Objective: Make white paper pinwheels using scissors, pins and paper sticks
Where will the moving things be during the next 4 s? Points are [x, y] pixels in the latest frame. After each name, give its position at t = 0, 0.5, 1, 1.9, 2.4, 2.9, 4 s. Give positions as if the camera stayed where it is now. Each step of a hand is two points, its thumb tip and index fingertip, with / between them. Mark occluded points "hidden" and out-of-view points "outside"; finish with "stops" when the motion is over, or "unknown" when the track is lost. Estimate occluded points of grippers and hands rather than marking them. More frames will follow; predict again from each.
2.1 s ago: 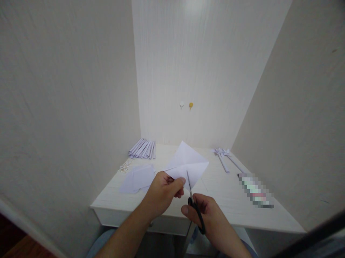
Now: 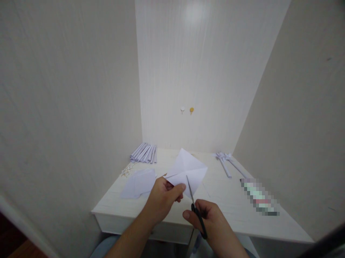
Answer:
creased white paper square: [185, 171] [184, 173] [183, 174] [183, 174] [183, 173] [185, 179] [190, 176]
black-handled scissors: [194, 206] [193, 208] [194, 208] [193, 208] [193, 207] [218, 177] [211, 183]
left hand: [186, 184]/[182, 192] [182, 178]/[178, 180] [178, 175]/[176, 181] [178, 175]/[177, 180] [179, 174]/[177, 178] [179, 179]/[180, 180] [190, 186]/[189, 190]
right hand: [182, 211]/[197, 219] [181, 213]/[197, 220] [182, 214]/[197, 220] [183, 214]/[197, 221] [182, 215]/[195, 221] [202, 185]/[202, 181] [197, 184]/[199, 193]

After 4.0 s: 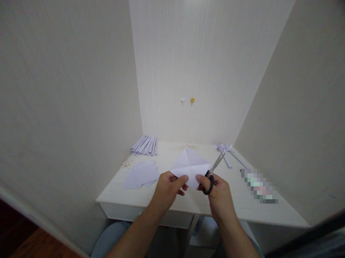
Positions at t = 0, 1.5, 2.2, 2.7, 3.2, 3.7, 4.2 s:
creased white paper square: [190, 167] [183, 158] stops
black-handled scissors: [211, 173] [191, 198] stops
left hand: [190, 176]/[189, 180] [182, 169]/[179, 170] [183, 171]/[182, 180] [183, 171]/[181, 180] [182, 171]/[181, 179] [183, 171]/[181, 181] [183, 172]/[180, 182]
right hand: [197, 174]/[199, 183] [179, 204]/[192, 212] [179, 205]/[192, 213] [178, 206]/[190, 212] stops

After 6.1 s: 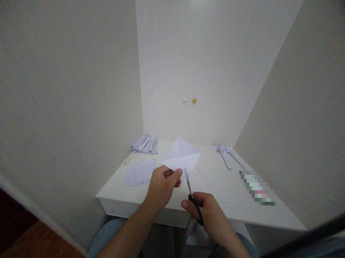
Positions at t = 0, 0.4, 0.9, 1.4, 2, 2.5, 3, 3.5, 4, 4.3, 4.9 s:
creased white paper square: [181, 157] [181, 157] [181, 157] [182, 158] [185, 162] [184, 162] [184, 161] [184, 161] [181, 159] [177, 157] [185, 176]
black-handled scissors: [191, 196] [191, 195] [191, 195] [191, 195] [191, 193] [191, 193] [192, 193] [192, 193] [192, 201] [202, 201] [208, 174]
left hand: [183, 170]/[180, 178] [183, 169]/[180, 179] [183, 171]/[180, 181] [183, 171]/[181, 181] [185, 175]/[182, 186] [185, 175]/[183, 186] [186, 175]/[183, 185] [185, 174]/[183, 185] [183, 172]/[179, 182] [176, 170]/[172, 178] [175, 176]/[175, 180]
right hand: [181, 202]/[193, 211] [181, 201]/[192, 212] [179, 201]/[192, 212] [177, 201]/[191, 212] [179, 199]/[193, 209] [179, 198]/[193, 208] [180, 198]/[193, 209] [181, 198]/[193, 209] [180, 211]/[192, 217] [192, 206]/[202, 213] [194, 179]/[199, 185]

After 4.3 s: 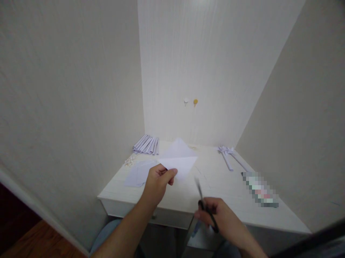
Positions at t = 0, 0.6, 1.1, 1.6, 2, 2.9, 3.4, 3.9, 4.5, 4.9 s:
creased white paper square: [178, 158] [186, 176] [191, 166] [189, 166] [180, 156] [182, 157] [181, 156] [181, 157] stops
black-handled scissors: [203, 202] [208, 174] [215, 170] [212, 170] [200, 190] [190, 197] stops
left hand: [177, 170]/[173, 179] [176, 177]/[176, 180] [187, 176]/[186, 180] [185, 176]/[183, 177] [180, 167]/[176, 168] [180, 169]/[176, 168] [180, 169]/[177, 168] [180, 169]/[178, 176] [179, 168]/[175, 183] [179, 168]/[175, 183]
right hand: [193, 206]/[203, 214] [195, 180]/[200, 186] [198, 172]/[201, 182] [195, 173]/[200, 181] [189, 194]/[190, 201] [177, 205]/[191, 212] [178, 205]/[190, 212] [177, 203]/[190, 212] [176, 204]/[193, 213] [177, 205]/[193, 214]

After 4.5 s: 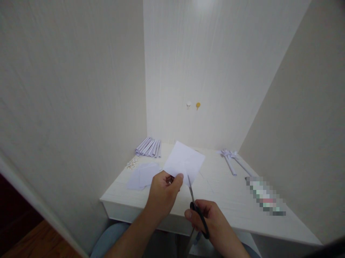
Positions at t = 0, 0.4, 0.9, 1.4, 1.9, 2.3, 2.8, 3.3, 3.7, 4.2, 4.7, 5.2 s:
creased white paper square: [184, 163] [184, 164] [184, 164] [186, 167] [186, 167] [186, 167] [187, 168] [187, 168] [188, 168] [188, 168] [180, 166] [183, 197]
black-handled scissors: [194, 204] [194, 204] [195, 203] [195, 203] [195, 201] [195, 201] [196, 201] [195, 201] [195, 201] [196, 201] [198, 219] [205, 176]
left hand: [183, 174]/[180, 188] [184, 174]/[179, 189] [184, 174]/[178, 190] [185, 178]/[179, 194] [185, 179]/[180, 195] [186, 178]/[180, 194] [186, 179]/[180, 194] [186, 180]/[180, 196] [186, 181]/[180, 197] [187, 181]/[180, 198] [179, 177]/[173, 193] [178, 205]/[176, 210]
right hand: [181, 210]/[197, 220] [181, 211]/[197, 222] [181, 211]/[198, 223] [181, 210]/[197, 221] [182, 208]/[197, 219] [183, 207]/[196, 219] [183, 207]/[196, 219] [183, 207]/[196, 219] [183, 207]/[197, 219] [182, 207]/[198, 219] [189, 231]/[201, 236] [193, 184]/[194, 182]

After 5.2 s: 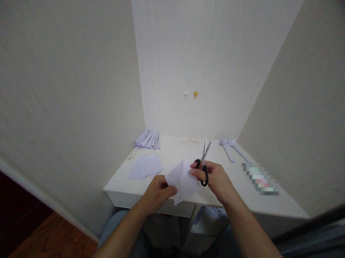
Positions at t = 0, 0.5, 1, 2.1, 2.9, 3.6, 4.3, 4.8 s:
creased white paper square: [182, 182] [182, 180] [181, 168] [181, 166] [177, 161] [175, 160] stops
black-handled scissors: [203, 162] [201, 162] [193, 155] [189, 155] [190, 154] [190, 157] [191, 154] [194, 152]
left hand: [178, 190]/[176, 195] [175, 185]/[174, 184] [179, 165]/[177, 164] [178, 164]/[179, 164] [174, 159]/[175, 160] [173, 158]/[173, 159] stops
right hand: [191, 170]/[192, 169] [189, 168]/[192, 170] [185, 157]/[185, 156] [182, 161]/[186, 161] [188, 158]/[189, 162] [192, 160]/[189, 161] [192, 158]/[190, 158] [193, 156]/[192, 156]

